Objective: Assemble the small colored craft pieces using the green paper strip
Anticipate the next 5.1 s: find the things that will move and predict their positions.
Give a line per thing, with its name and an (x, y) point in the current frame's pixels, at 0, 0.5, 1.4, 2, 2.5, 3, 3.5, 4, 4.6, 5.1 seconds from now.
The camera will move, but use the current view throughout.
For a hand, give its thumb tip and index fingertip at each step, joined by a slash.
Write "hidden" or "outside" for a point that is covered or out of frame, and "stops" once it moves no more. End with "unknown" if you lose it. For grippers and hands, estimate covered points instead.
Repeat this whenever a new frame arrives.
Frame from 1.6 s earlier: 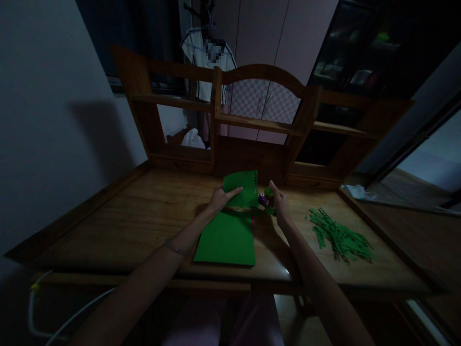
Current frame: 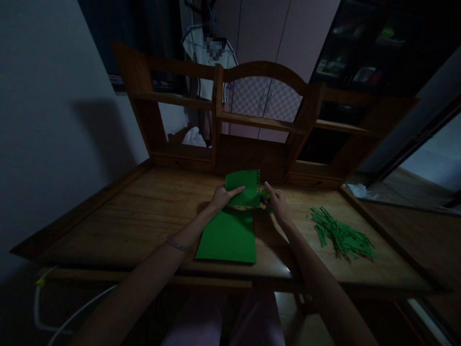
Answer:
left hand: (244, 189)/(241, 185) (244, 189)/(242, 185) (245, 190)/(243, 185) (246, 191)/(243, 186) (246, 191)/(243, 186) (245, 191)/(243, 186) (245, 190)/(243, 186) (246, 191)/(243, 186) (246, 191)/(243, 187) (235, 179)/(240, 185)
right hand: (268, 186)/(266, 200) (267, 186)/(265, 200) (267, 187)/(264, 200) (267, 187)/(263, 200) (266, 188)/(264, 201) (266, 188)/(263, 200) (268, 186)/(264, 198) (272, 184)/(266, 192) (275, 181)/(266, 188) (274, 180)/(269, 188)

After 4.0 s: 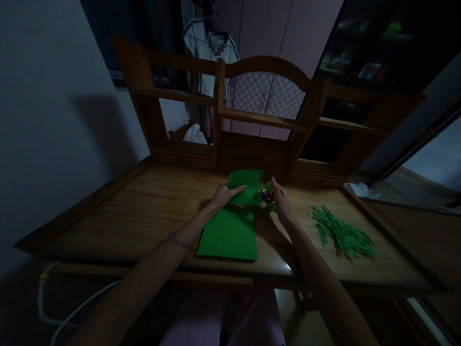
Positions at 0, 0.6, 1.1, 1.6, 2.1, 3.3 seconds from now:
green paper sheet with punched edge: (246, 187) (246, 188) (248, 181) (245, 177) stops
left hand: (247, 188)/(244, 184) (247, 189)/(244, 185) (236, 176)/(242, 183) (252, 193)/(254, 191) (248, 189)/(248, 192) (252, 191)/(252, 190)
right hand: (274, 181)/(267, 190) (277, 179)/(267, 186) (276, 177)/(271, 186) (275, 179)/(266, 187) (273, 183)/(268, 192) (265, 185)/(262, 195)

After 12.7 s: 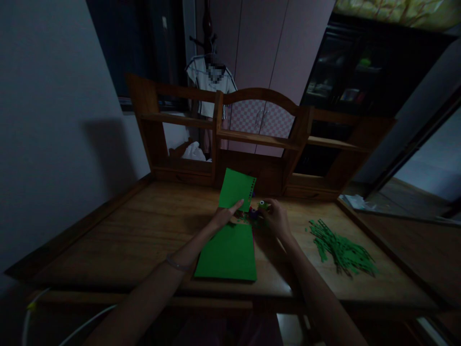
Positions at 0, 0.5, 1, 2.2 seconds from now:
green paper sheet with punched edge: (237, 190) (237, 190) hidden (226, 187)
green craft punch: (264, 206) (264, 209) (262, 215) (262, 217)
right hand: (261, 208)/(262, 203) (264, 214)/(262, 208) (262, 217)/(259, 212) (254, 195)/(252, 193)

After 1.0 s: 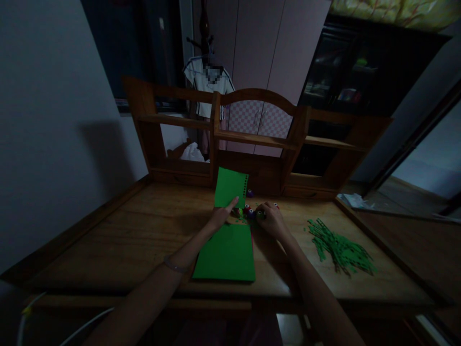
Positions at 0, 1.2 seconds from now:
right hand: (260, 218)/(257, 213) (252, 195)/(250, 194)

